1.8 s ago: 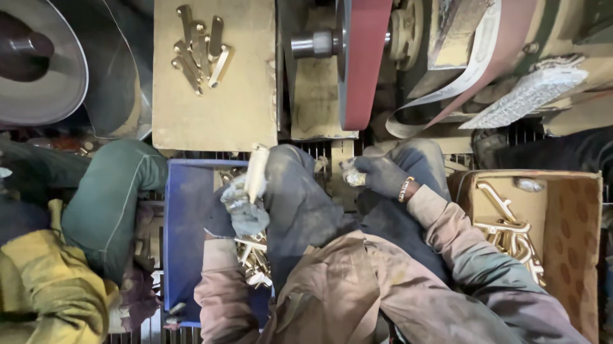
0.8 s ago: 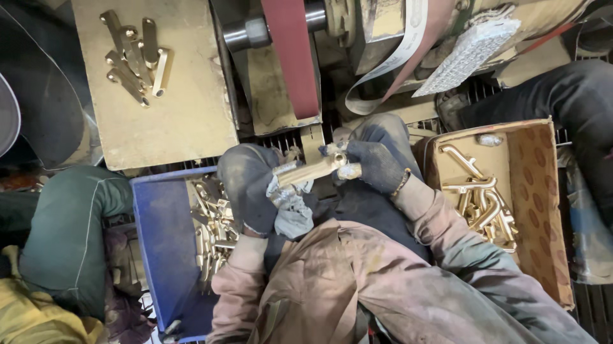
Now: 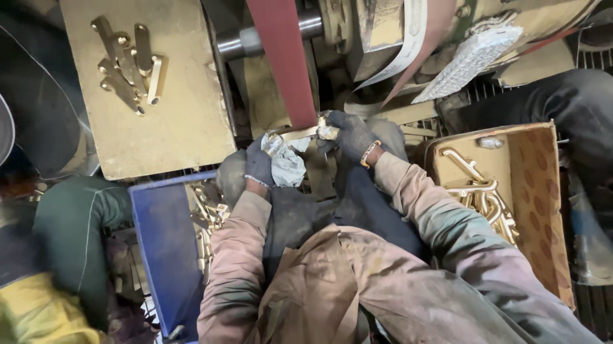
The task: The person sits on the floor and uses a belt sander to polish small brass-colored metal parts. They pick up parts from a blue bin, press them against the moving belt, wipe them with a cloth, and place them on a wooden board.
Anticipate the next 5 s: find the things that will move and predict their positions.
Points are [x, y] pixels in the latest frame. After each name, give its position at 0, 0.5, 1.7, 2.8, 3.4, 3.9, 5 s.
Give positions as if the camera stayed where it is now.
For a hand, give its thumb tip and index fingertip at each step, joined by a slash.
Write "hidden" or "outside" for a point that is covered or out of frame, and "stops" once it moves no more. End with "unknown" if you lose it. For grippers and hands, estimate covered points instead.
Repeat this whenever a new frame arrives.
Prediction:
brass lever handle: [300, 134] [298, 132] [324, 197] [323, 132] [306, 130] [319, 129] [309, 130]
gray-blue cloth: [286, 165] [289, 161] [301, 227] [309, 156] [297, 152] [310, 153] [303, 153]
left hand: [277, 141]/[280, 134] [276, 140]/[279, 134] [289, 199]/[286, 179] [295, 134]/[301, 128] [283, 134]/[288, 125] [290, 137]/[295, 128] [285, 142]/[285, 134]
right hand: [322, 130]/[318, 126] [320, 126]/[316, 124] [344, 209]/[338, 179] [338, 139]/[349, 125] [323, 130]/[324, 116] [338, 128]/[342, 120] [326, 124]/[324, 121]

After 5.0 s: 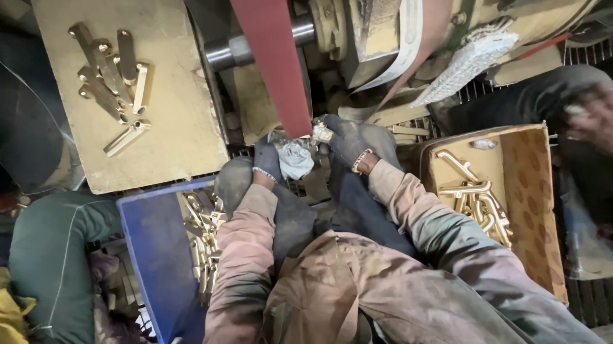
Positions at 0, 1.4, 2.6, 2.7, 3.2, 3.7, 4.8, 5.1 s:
brass lever handle: [301, 137] [322, 176] [318, 191] [317, 190] [303, 167] [289, 142] [303, 160] [304, 156]
gray-blue cloth: [295, 160] [298, 200] [295, 216] [294, 215] [286, 203] [281, 173] [291, 179] [292, 172]
left hand: [277, 149]/[276, 141] [296, 179]/[300, 162] [281, 193]/[275, 172] [272, 188]/[264, 168] [275, 181]/[274, 163] [266, 151]/[269, 145] [292, 162]/[292, 148] [292, 151]/[295, 142]
right hand: [317, 132]/[315, 128] [346, 194]/[344, 170] [336, 207]/[330, 178] [336, 206]/[330, 177] [330, 168]/[324, 149] [312, 133]/[305, 123] [319, 173]/[317, 165] [310, 178]/[310, 166]

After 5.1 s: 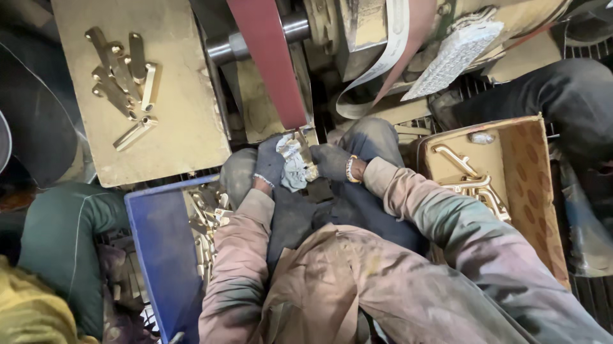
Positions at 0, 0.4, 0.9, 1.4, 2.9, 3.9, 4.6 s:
brass lever handle: [305, 151] [304, 150] [303, 168] [294, 190] hidden hidden hidden
gray-blue cloth: [293, 166] [294, 166] [292, 189] [280, 212] [221, 243] [220, 244] [220, 209]
left hand: [293, 146]/[296, 137] [297, 144]/[297, 140] [299, 179]/[296, 157] [261, 185]/[255, 168] [197, 241]/[192, 238] [208, 237]/[204, 232] [221, 210]/[217, 197]
right hand: [310, 172]/[311, 161] [310, 174]/[312, 163] [311, 184]/[311, 168] [311, 204]/[306, 177] [317, 183]/[319, 169] stops

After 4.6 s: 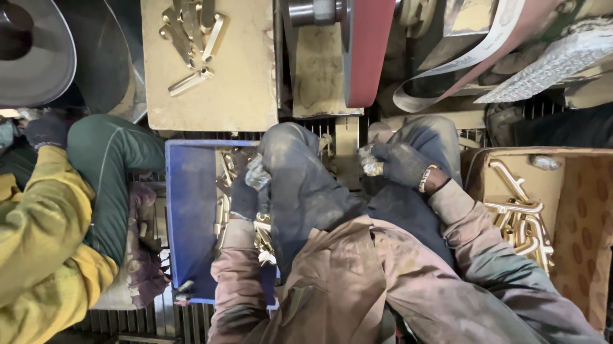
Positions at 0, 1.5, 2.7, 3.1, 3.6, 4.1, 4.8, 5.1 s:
brass lever handle: [191, 82] [233, 132] [384, 174] [394, 181] [380, 178] [362, 157] [348, 117] [345, 117]
gray-blue cloth: [257, 174] [239, 170] [314, 189] [279, 178] [311, 189] [327, 185] [322, 147] [323, 147]
left hand: [258, 175]/[257, 162] [221, 142]/[225, 139] [306, 174]/[321, 163] [290, 177]/[283, 164] [322, 188]/[325, 172] [331, 164]/[337, 147] [320, 119]/[323, 112] [317, 120]/[322, 115]
right hand: [370, 168]/[367, 154] [368, 167]/[370, 157] [413, 176]/[406, 155] [431, 160]/[408, 156] [417, 163]/[396, 155] [392, 161]/[387, 137] [375, 114]/[369, 108] [373, 114]/[369, 111]

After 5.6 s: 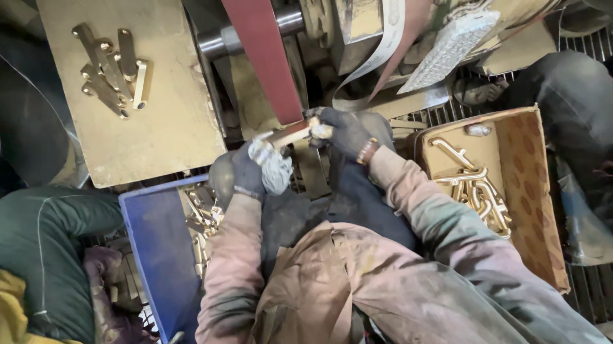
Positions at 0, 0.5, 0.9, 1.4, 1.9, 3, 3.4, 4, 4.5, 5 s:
brass lever handle: [291, 133] [316, 189] [322, 197] [315, 170] [315, 128] [307, 124] [298, 129] [307, 125] [302, 126] [303, 130]
gray-blue cloth: [275, 169] [289, 228] [291, 229] [289, 201] [300, 153] [296, 152] [288, 153] [297, 151] stops
left hand: [265, 148]/[269, 137] [289, 201]/[286, 187] [292, 201]/[293, 187] [284, 178]/[286, 161] [291, 128]/[296, 124] [284, 130]/[285, 119] [274, 133]/[278, 123] [279, 133]/[284, 121] [277, 129]/[281, 118] [279, 133]/[282, 122]
right hand: [310, 129]/[304, 121] [342, 186]/[329, 159] [345, 205]/[335, 177] [338, 185]/[335, 157] [333, 130]/[338, 120] [328, 127]/[326, 115] [315, 125]/[314, 117] [324, 123]/[323, 123] [318, 120]/[317, 122] [319, 118]/[319, 119]

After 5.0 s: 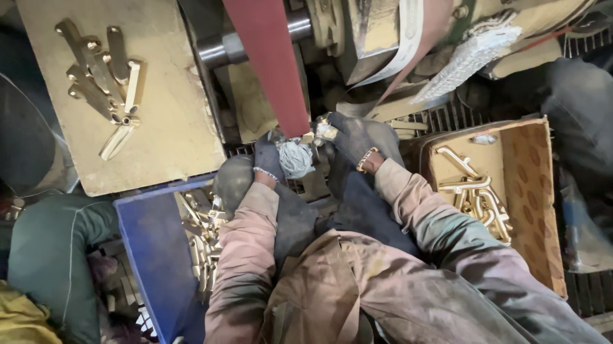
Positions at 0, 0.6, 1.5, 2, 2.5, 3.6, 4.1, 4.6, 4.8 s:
brass lever handle: [303, 138] [306, 142] [322, 204] [315, 190] [287, 140] [298, 157] [300, 157] [296, 172] [291, 192]
gray-blue cloth: [294, 159] [292, 169] [293, 235] [287, 222] [275, 173] [285, 174] [288, 170] [283, 191] [277, 209]
left hand: [278, 139]/[281, 128] [285, 143]/[288, 138] [277, 212]/[275, 192] [279, 202]/[279, 183] [259, 147]/[263, 143] [288, 155]/[288, 146] [287, 148]/[290, 145] [285, 176]/[286, 158] [280, 197]/[281, 178]
right hand: [320, 129]/[320, 129] [334, 143]/[332, 144] [350, 212]/[342, 182] [342, 193]/[334, 169] [310, 131]/[306, 132] [305, 184]/[307, 166] [304, 184]/[307, 171] [308, 193]/[313, 178] [305, 212]/[309, 194]

